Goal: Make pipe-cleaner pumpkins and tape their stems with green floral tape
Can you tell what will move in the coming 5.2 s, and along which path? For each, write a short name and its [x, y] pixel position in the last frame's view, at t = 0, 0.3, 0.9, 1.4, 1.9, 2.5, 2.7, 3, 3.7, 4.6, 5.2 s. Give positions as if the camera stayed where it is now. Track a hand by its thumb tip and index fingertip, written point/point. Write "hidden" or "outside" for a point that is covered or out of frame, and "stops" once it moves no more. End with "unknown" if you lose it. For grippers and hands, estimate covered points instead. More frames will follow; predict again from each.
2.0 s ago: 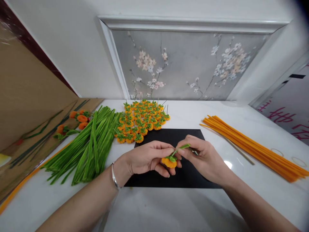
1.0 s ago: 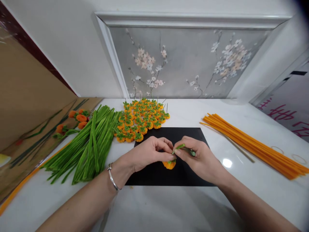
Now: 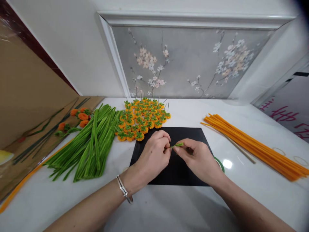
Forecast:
orange pipe-cleaner pumpkin with stem: [168, 157] [168, 156] [168, 163] [167, 160] [165, 164] [165, 160] [165, 159] [168, 161] [166, 160] [168, 163] [169, 165]
roll of green floral tape: [216, 167] hidden hidden hidden hidden hidden hidden hidden hidden hidden [207, 175]
left hand: [168, 147]/[169, 154] [177, 144]/[179, 151] [177, 159]/[175, 160] [176, 156]/[171, 156] [176, 160]/[175, 162] [178, 157]/[170, 156] [179, 157]/[169, 153] [178, 149]/[179, 159] [179, 157]/[172, 155] [179, 160]/[175, 158] [181, 157]/[180, 160]

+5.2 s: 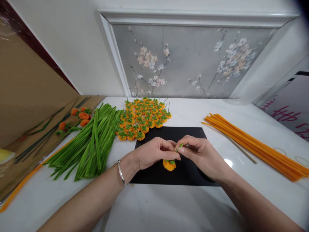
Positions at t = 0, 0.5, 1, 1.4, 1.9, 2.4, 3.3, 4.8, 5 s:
left hand: [182, 157]/[181, 160] [184, 160]/[174, 157] [177, 147]/[181, 159] [180, 160]/[175, 161] [179, 159]/[171, 159] [179, 159]/[174, 160] [182, 162]/[172, 157] [180, 158]/[180, 161] [179, 158]/[178, 162]
right hand: [179, 148]/[177, 153] [180, 147]/[175, 144] [180, 147]/[177, 150] [179, 147]/[176, 150] [180, 148]/[175, 149] [178, 149]/[174, 147] [181, 149]/[178, 155] [182, 148]/[178, 157] [181, 149]/[176, 155]

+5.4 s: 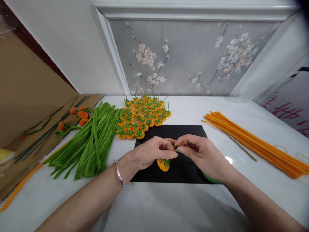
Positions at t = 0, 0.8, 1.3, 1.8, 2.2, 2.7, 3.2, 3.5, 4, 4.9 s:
orange pipe-cleaner pumpkin with stem: [164, 164] [165, 165] [165, 165] [171, 161] [166, 165] [165, 168] [168, 172] [172, 173] [174, 175] [162, 171]
small metal thread snips: hidden hidden hidden hidden hidden [192, 147] [191, 145] [191, 144] [199, 128] [176, 173]
left hand: [180, 158]/[174, 159] [179, 152]/[178, 160] [179, 151]/[178, 158] [183, 155]/[176, 155] [182, 162]/[179, 160] [180, 157]/[174, 158] [184, 156]/[179, 147] [180, 154]/[176, 147] [178, 156]/[176, 151] [175, 156]/[172, 152]
right hand: [180, 147]/[175, 148] [181, 146]/[176, 146] [181, 148]/[180, 154] [180, 147]/[179, 153] [183, 149]/[181, 155] [183, 150]/[182, 156] [181, 149]/[181, 159] [189, 138]/[186, 136] [196, 128]/[193, 132] [178, 161]/[173, 179]

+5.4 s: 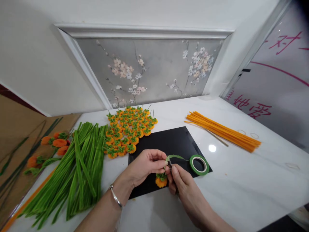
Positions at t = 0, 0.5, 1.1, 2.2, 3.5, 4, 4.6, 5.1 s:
orange pipe-cleaner pumpkin with stem: [161, 180] [160, 172] [166, 156] [163, 151] [162, 150] [163, 157] [162, 150] [162, 151]
small metal thread snips: [173, 174] [182, 141] [193, 130] stops
left hand: [170, 162]/[168, 162] [164, 155]/[163, 155] [174, 146]/[174, 147] [168, 150]/[166, 152] [169, 148]/[168, 152] [173, 149]/[177, 157] [170, 147]/[172, 152] [171, 148]/[172, 154]
right hand: [171, 164]/[172, 179] [183, 142]/[183, 143] [175, 137]/[173, 145] [175, 146]/[175, 151] [172, 144]/[170, 151] [174, 142]/[176, 150] [174, 139]/[179, 152] [174, 144]/[174, 150]

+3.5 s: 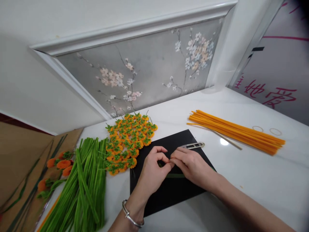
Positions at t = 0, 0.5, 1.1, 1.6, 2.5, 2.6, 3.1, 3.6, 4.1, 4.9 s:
orange pipe-cleaner pumpkin with stem: [163, 166] [165, 177] [164, 166] [164, 167] [164, 166] [163, 168] [162, 166] [163, 166] [165, 166] [171, 171]
left hand: [172, 162]/[170, 168] [175, 166]/[180, 175] [172, 161]/[175, 168] [174, 162]/[175, 170] [178, 172]/[178, 162] [178, 171]/[180, 168] [173, 162]/[177, 169] [174, 159]/[180, 157] [175, 162]/[178, 170] [177, 164]/[180, 172]
right hand: [174, 158]/[173, 165] [176, 156]/[179, 166] [175, 151]/[183, 165] [177, 158]/[177, 164] [178, 154]/[178, 162] [179, 153]/[179, 161] [177, 159]/[178, 165] [180, 152]/[188, 162] [180, 158]/[175, 157] [189, 145]/[184, 145]

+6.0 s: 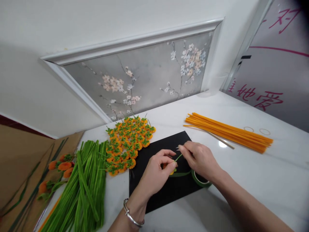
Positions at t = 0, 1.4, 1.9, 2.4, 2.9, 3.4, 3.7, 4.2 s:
orange pipe-cleaner pumpkin with stem: [171, 169] [176, 172] [174, 177] [176, 184] [178, 182] [175, 181] [175, 183] [174, 178]
left hand: [175, 164]/[178, 173] [176, 159]/[180, 172] [179, 164]/[175, 174] [180, 167]/[180, 179] [181, 162]/[180, 169] [180, 161]/[181, 167] [182, 164]/[181, 170] [181, 162]/[174, 168]
right hand: [182, 146]/[191, 156] [178, 150]/[181, 158] [182, 146]/[184, 154] [176, 153]/[171, 156] [175, 154]/[173, 160] [175, 154]/[174, 157] [176, 157]/[177, 162] [173, 155]/[174, 164]

